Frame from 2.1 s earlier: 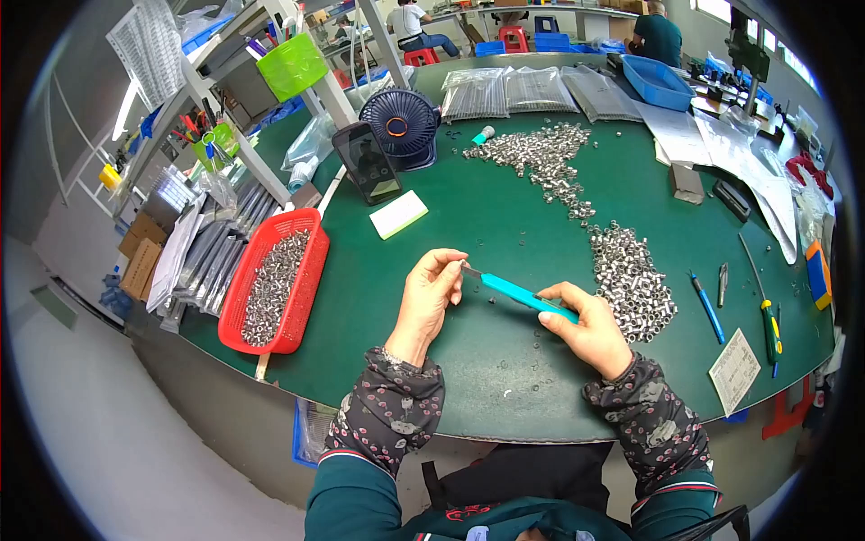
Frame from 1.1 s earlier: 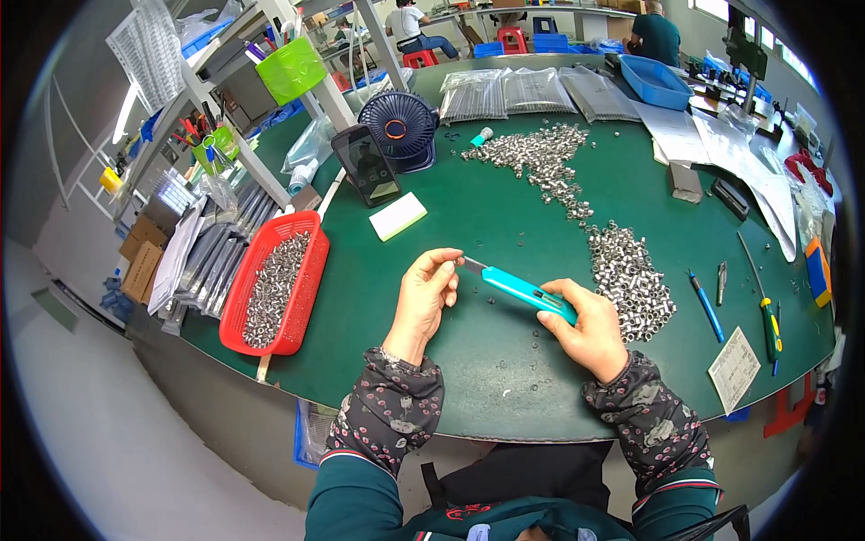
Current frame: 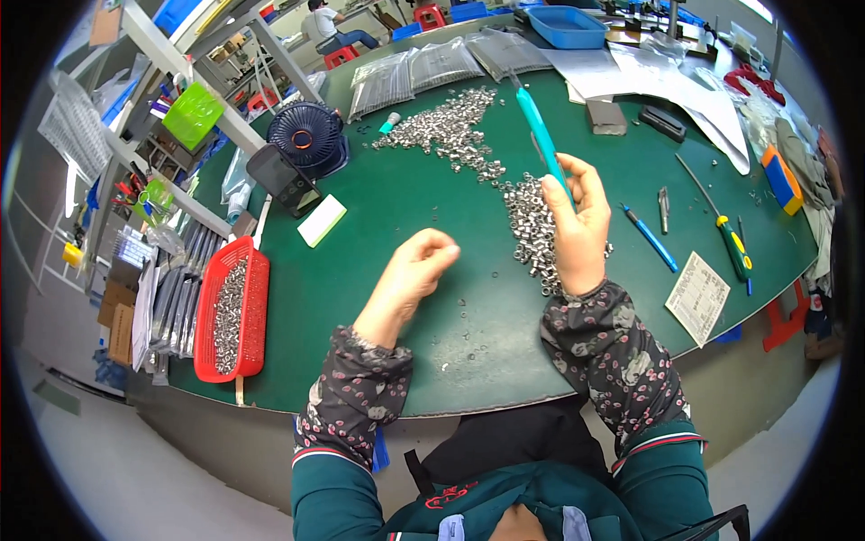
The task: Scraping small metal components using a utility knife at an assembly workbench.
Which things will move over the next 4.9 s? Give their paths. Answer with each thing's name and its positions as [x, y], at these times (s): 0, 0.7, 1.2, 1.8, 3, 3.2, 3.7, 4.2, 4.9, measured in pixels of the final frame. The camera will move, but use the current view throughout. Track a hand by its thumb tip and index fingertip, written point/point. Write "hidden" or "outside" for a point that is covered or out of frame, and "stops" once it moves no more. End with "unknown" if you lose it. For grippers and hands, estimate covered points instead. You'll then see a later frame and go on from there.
teal utility knife: [543, 139] [499, 170] [450, 259] [450, 263] [449, 265] [448, 266] [444, 265] [446, 249] [462, 249]
small metal component: hidden [441, 241] [376, 249] [386, 252] [386, 256] [386, 257] [385, 260] [381, 257] [379, 251]
left hand: [455, 252]/[452, 254] [437, 245]/[439, 240] [368, 248]/[377, 245] [380, 252]/[383, 245] [380, 252]/[388, 252] [379, 251]/[388, 254] [376, 250]/[386, 261] [371, 248]/[383, 267] [370, 252]/[380, 244]
right hand: [545, 182]/[554, 165] [511, 204]/[517, 182] [473, 280]/[474, 258] [472, 283]/[473, 261] [473, 281]/[473, 258] [474, 282]/[472, 257] [476, 281]/[471, 255] [480, 269]/[476, 241] [495, 262]/[482, 236]

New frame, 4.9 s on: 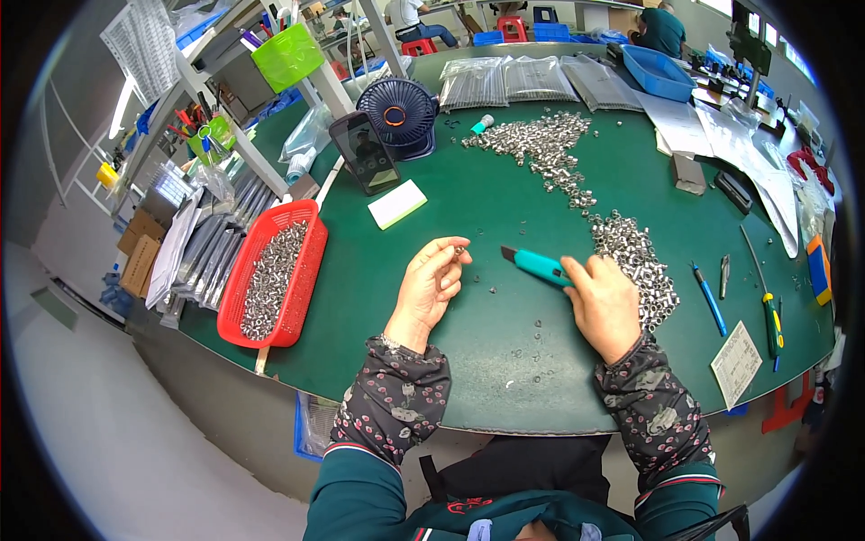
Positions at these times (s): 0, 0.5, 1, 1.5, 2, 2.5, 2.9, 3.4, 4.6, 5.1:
teal utility knife: [547, 269] [532, 282] [526, 283] [533, 274] [531, 283] [525, 282] [553, 246] [565, 238] [716, 320] [704, 328]
left hand: [451, 249]/[462, 244] [455, 250]/[462, 246] [455, 251]/[463, 259] [450, 244]/[462, 249] [453, 246]/[460, 243] [461, 256]/[469, 255] [448, 246]/[458, 247] [276, 220]/[283, 218] [402, 349]/[378, 328] [400, 357]/[380, 338]
right hand: [574, 289]/[571, 262] [555, 302]/[555, 279] [553, 304]/[556, 278] [558, 297]/[560, 272] [552, 303]/[553, 279] [558, 303]/[559, 276] [576, 279]/[580, 252] [585, 273]/[591, 246] [700, 334]/[698, 341] [692, 338]/[694, 353]

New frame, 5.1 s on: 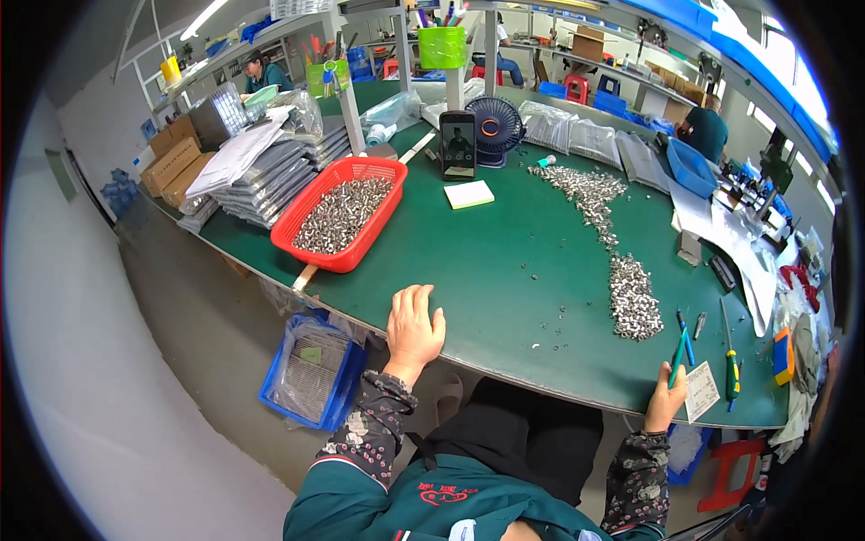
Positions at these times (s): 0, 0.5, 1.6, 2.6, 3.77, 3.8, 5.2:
teal utility knife: [677, 358] [660, 369] [675, 371] [582, 276] [563, 282] [563, 282] [573, 276]
left hand: [438, 313]/[428, 290] [414, 313]/[408, 292] [609, 321]/[604, 313] [524, 241]/[530, 242] [518, 247]/[520, 258] [518, 247]/[520, 259] [510, 238]/[511, 256]
right hand: [666, 364]/[666, 378] [647, 374]/[651, 387] [660, 377]/[661, 385] [597, 296]/[600, 288] [578, 305]/[586, 282] [578, 305]/[586, 282] [587, 303]/[594, 278]

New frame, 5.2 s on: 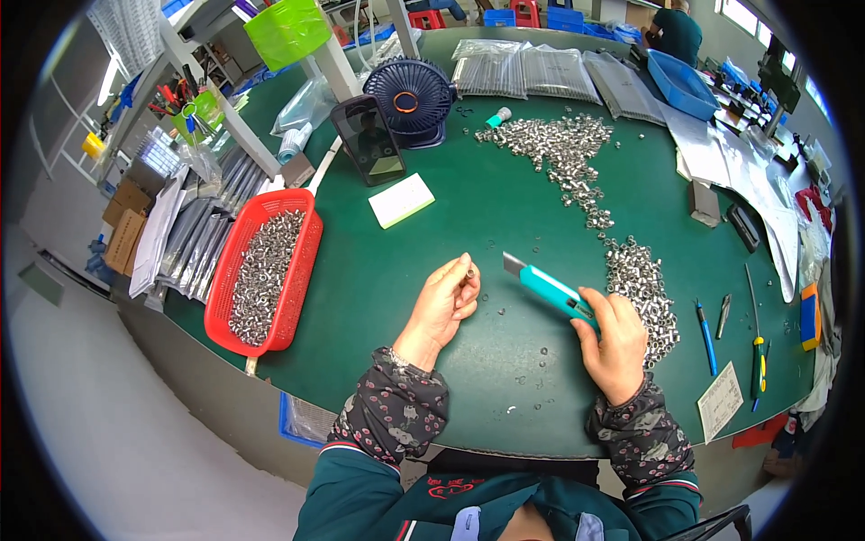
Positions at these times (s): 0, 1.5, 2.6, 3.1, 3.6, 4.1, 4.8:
teal utility knife: [557, 293] [545, 310] [553, 300] [560, 295] [562, 293] [542, 313] [554, 287]
left hand: [464, 256]/[470, 281] [472, 262]/[479, 259] [477, 265]/[483, 264] [478, 262]/[488, 263] [482, 266]/[492, 261] [476, 263]/[489, 267] [465, 257]/[476, 261]
right hand: [579, 326]/[586, 295] [567, 336]/[569, 313] [578, 333]/[584, 302] [584, 326]/[589, 298] [587, 322]/[592, 295] [564, 338]/[566, 315] [580, 323]/[586, 294]

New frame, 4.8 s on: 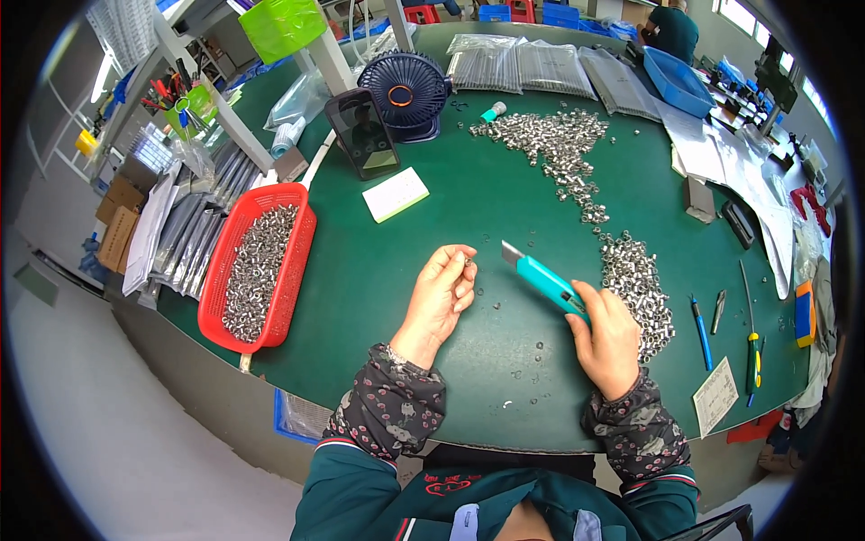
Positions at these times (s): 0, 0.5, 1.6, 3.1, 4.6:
teal utility knife: [549, 283] [544, 303] [544, 301] [663, 223] [541, 307]
left hand: [460, 252]/[471, 256] [466, 258]/[470, 253] [468, 256]/[473, 249] [591, 289]/[590, 281] [467, 263]/[478, 262]
right hand: [576, 319]/[582, 289] [565, 326]/[572, 303] [564, 326]/[571, 302] [662, 270]/[668, 251] [560, 334]/[565, 310]

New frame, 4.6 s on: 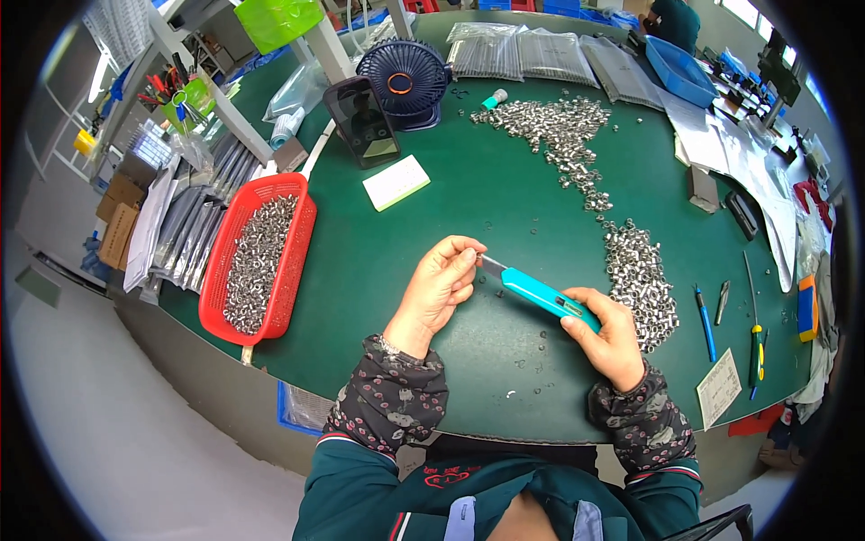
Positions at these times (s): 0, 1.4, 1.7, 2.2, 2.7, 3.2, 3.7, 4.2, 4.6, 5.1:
teal utility knife: [545, 296] [540, 298] [539, 297] [539, 297] [538, 296] [565, 268] [546, 289] [542, 297] [544, 294] [550, 285]
left hand: [470, 251]/[481, 250] [472, 252]/[476, 265] [468, 249]/[475, 267] [465, 244]/[472, 271] [469, 248]/[468, 277] [459, 243]/[469, 257] [460, 249]/[473, 254] [466, 252]/[475, 248] [475, 259]/[481, 256] [459, 249]/[469, 244]
right hand: [564, 323]/[569, 299] [564, 320]/[567, 298] [564, 318]/[569, 297] [564, 319]/[570, 297] [566, 319]/[573, 293] [588, 302]/[601, 275] [568, 317]/[575, 288] [560, 323]/[563, 301] [566, 321]/[569, 296] [570, 315]/[579, 287]

